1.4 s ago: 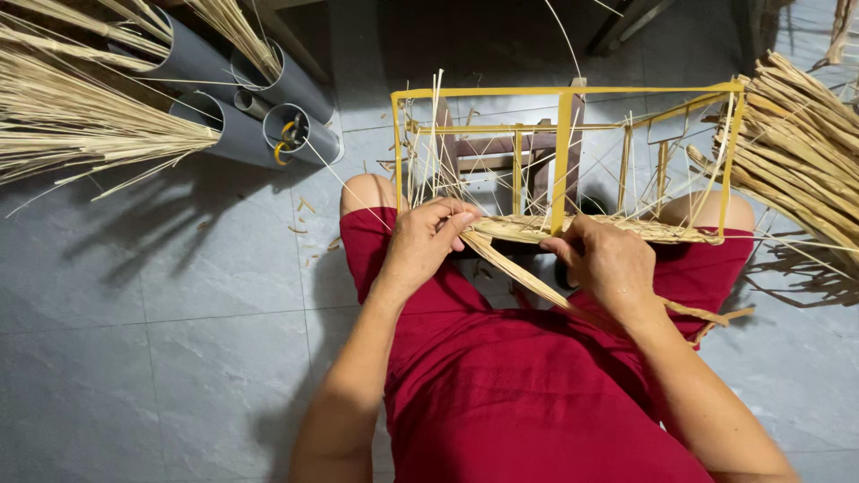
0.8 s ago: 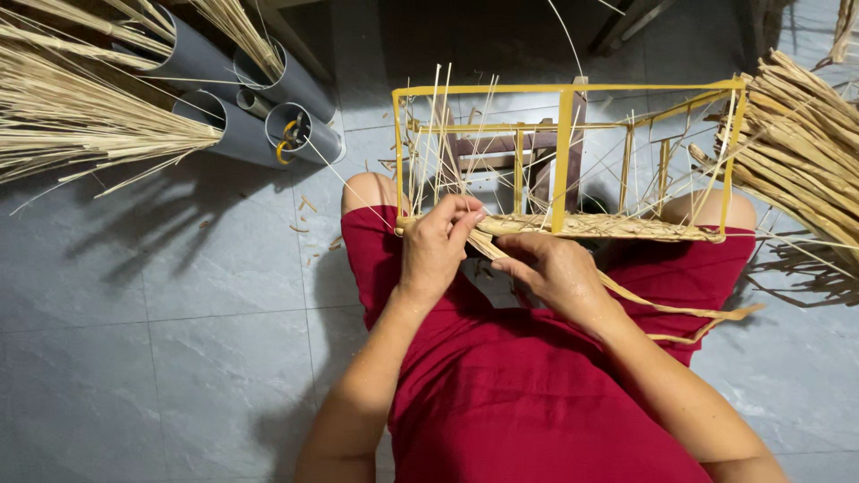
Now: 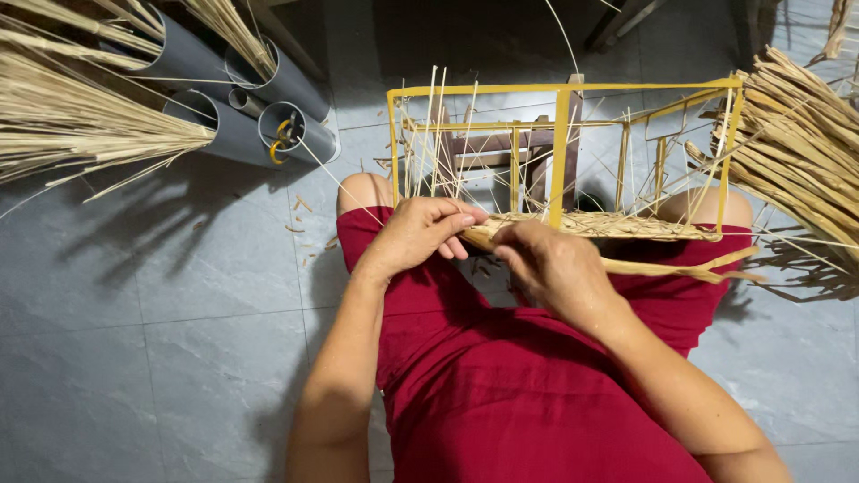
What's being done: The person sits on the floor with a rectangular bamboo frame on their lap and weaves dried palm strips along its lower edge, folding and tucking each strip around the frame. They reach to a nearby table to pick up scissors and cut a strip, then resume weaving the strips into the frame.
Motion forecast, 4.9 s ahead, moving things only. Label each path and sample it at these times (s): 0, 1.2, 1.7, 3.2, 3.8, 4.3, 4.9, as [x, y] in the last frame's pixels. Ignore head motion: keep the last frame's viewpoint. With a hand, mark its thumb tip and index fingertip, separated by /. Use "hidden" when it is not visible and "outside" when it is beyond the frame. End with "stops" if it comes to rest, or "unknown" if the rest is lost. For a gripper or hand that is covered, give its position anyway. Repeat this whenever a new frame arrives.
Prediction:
dried palm strip: [638, 268] [617, 204] [620, 209] [680, 214] [661, 196] [673, 294] [569, 245]
dried palm strip: [664, 272] [698, 243] [663, 324] [529, 286] [516, 274] [520, 274] [525, 277]
left hand: [473, 218]/[485, 217] [481, 217]/[476, 212] [479, 217]/[474, 210] [496, 219]/[498, 220] [488, 211]/[489, 214] [489, 211]/[494, 219] [489, 233]/[462, 217]
right hand: [498, 255]/[501, 243] [542, 261]/[545, 251] [519, 260]/[511, 242] [535, 229]/[531, 214] [524, 236]/[520, 224] [553, 269]/[561, 256] [591, 275]/[595, 261]

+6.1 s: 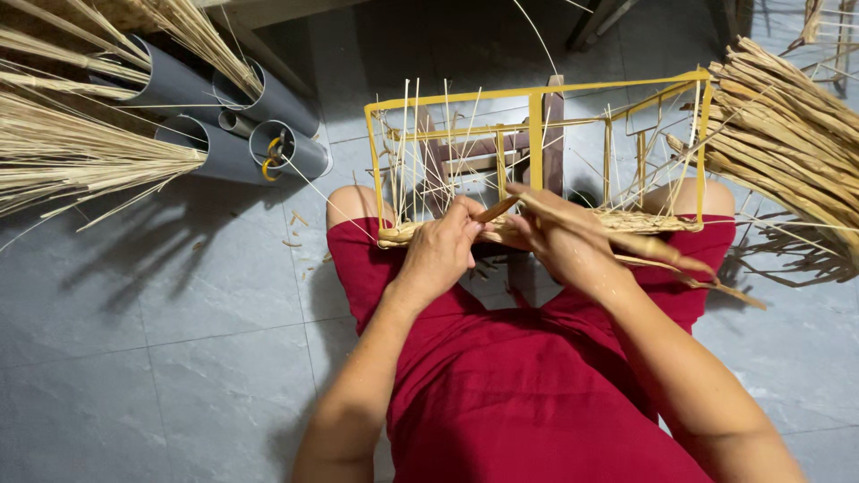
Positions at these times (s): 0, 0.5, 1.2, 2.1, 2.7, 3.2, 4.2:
dried palm strip: [644, 262] [645, 266] [555, 253] [572, 261] [552, 262] [638, 174] [652, 137]
dried palm strip: [597, 231] [633, 166] [639, 162] [626, 243] [656, 226] [716, 234] [681, 241]
thin white reed: [732, 221] [599, 208] [739, 225] [733, 222] [765, 223] [743, 227] [641, 214]
left hand: [479, 222]/[476, 214] [487, 215]/[494, 203] [502, 215]/[503, 207] [508, 236]/[497, 219] [500, 214]/[488, 211] [512, 223]/[503, 217] [506, 217]/[503, 212]
right hand: [517, 219]/[513, 192] [530, 203]/[512, 203] [546, 223]/[553, 213] [634, 253]/[637, 225] [570, 275]/[574, 260] [576, 222]/[572, 210] [590, 213]/[587, 210]

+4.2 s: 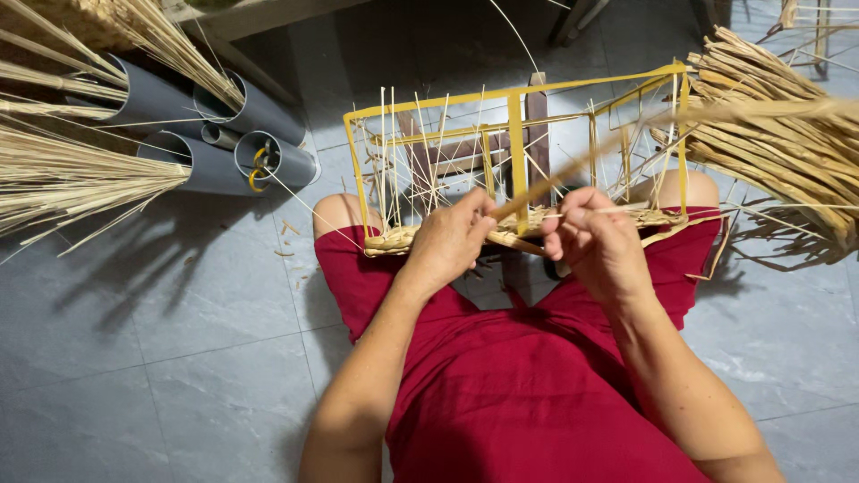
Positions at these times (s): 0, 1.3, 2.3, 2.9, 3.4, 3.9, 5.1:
dried palm strip: [631, 131] [678, 215] [715, 168] [714, 173] [705, 180] [699, 189] [681, 196]
dried palm strip: [664, 233] [679, 227] [643, 226] [557, 106] [549, 81] [542, 97] [553, 192]
thin white reed: [624, 208] [732, 212] [708, 211] [756, 211] [754, 210] [749, 209] [748, 216]
left hand: [491, 218]/[488, 213] [492, 231]/[480, 211] [528, 235]/[519, 218] [516, 228]/[507, 224] [512, 206]/[506, 208] [510, 210]/[508, 203] [506, 242]/[510, 218]
right hand: [573, 210]/[570, 207] [554, 252]/[541, 233] [721, 224]/[726, 208] [532, 198]/[534, 160] [532, 192]/[529, 162] [542, 180]/[537, 164] [598, 270]/[601, 257]

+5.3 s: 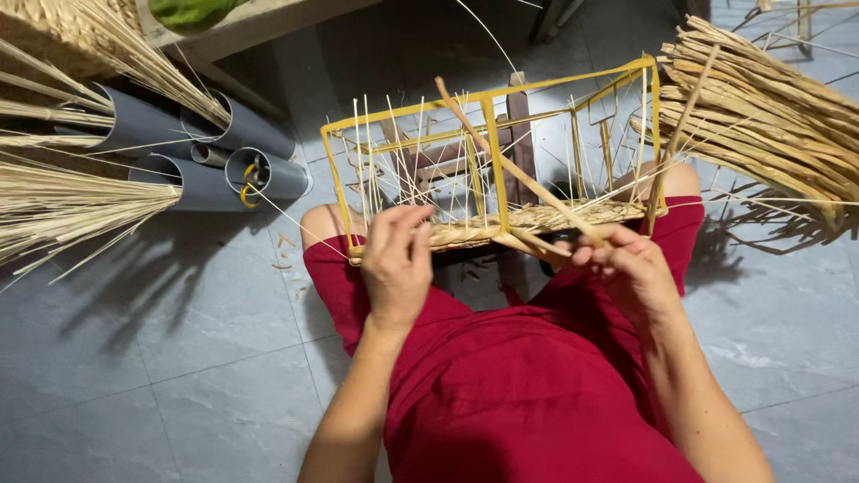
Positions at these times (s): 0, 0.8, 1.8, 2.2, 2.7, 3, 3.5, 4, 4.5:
yellow rectangular basket frame: [495, 161] [495, 160] [494, 159] [494, 159] [494, 159] [495, 158] [451, 128] [447, 117] [508, 134]
dried palm strip: [660, 181] [660, 181] [585, 296] [676, 237] [587, 169] [604, 148] hidden hidden hidden
dried palm strip: [530, 184] [692, 253] [712, 234] [724, 219] [648, 212] [646, 217] hidden hidden hidden
left hand: [432, 227]/[432, 209] [440, 257]/[447, 231] [493, 242]/[520, 219] [522, 234]/[519, 220] [513, 219]/[511, 210] [508, 225]/[510, 213] [521, 186]/[522, 165] [520, 165]/[519, 161] [536, 205]/[536, 193]
right hand: [602, 252]/[593, 242] [685, 258]/[694, 259] [608, 323]/[610, 301] [757, 294]/[761, 264] [547, 228]/[555, 215] [539, 217]/[550, 207] [497, 146]/[488, 116] [470, 138]/[460, 115] [560, 177]/[559, 159]

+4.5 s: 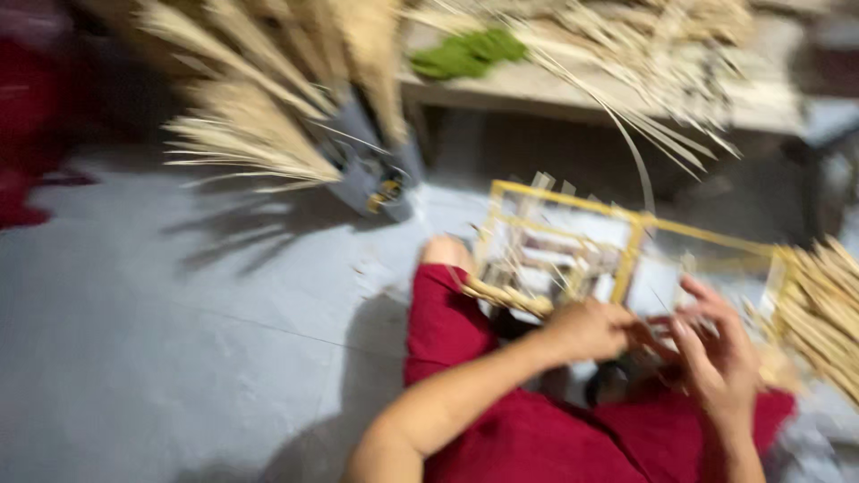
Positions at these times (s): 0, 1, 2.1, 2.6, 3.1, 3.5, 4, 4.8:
dried palm strip: hidden [725, 423] [749, 423] [725, 340] [738, 343] [800, 405] [672, 377] [741, 413]
dried palm strip: hidden [729, 427] [719, 406] [654, 384] [681, 428] [653, 389] [705, 442] [706, 439]
thin white reed: hidden [775, 440] [778, 424] [820, 447] [823, 448] [802, 435] [828, 468] [826, 447]
left hand: [631, 339]/[633, 330] [628, 335]/[634, 334] [640, 362]/[639, 356] [627, 351]/[629, 342] [628, 342]/[633, 337] [633, 346]/[642, 341] [652, 352]/[655, 352] [651, 349]/[650, 340]
right hand: [675, 325]/[680, 310] outside [856, 451]/outside [676, 372]/[675, 363] [713, 344]/[706, 340] [721, 368]/[697, 350] [694, 383]/[711, 377] [767, 424]/[777, 410]

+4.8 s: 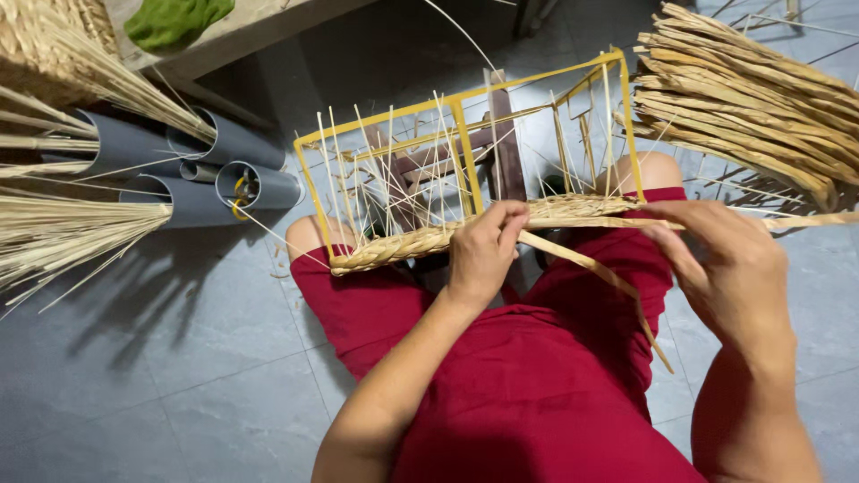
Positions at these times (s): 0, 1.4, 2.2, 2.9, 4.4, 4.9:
dried palm strip: [631, 223] [684, 257] [674, 271] [571, 241] [635, 188] [622, 180]
dried palm strip: [604, 272] [706, 241] [693, 200] [572, 228] [593, 220] [723, 195]
thin white reed: [711, 208] [732, 208] [694, 193] [726, 189] [734, 180] [732, 180]
left hand: [525, 216]/[522, 206] [522, 228]/[522, 220] [528, 217]/[538, 201] [540, 210]/[546, 211] [549, 215]/[543, 212] [543, 223]/[543, 215]
right hand: [641, 235]/[646, 214] [555, 211]/[556, 210] [560, 207]/[549, 205] [583, 231]/[602, 222] [625, 224]/[626, 206] [569, 199]/[568, 190]

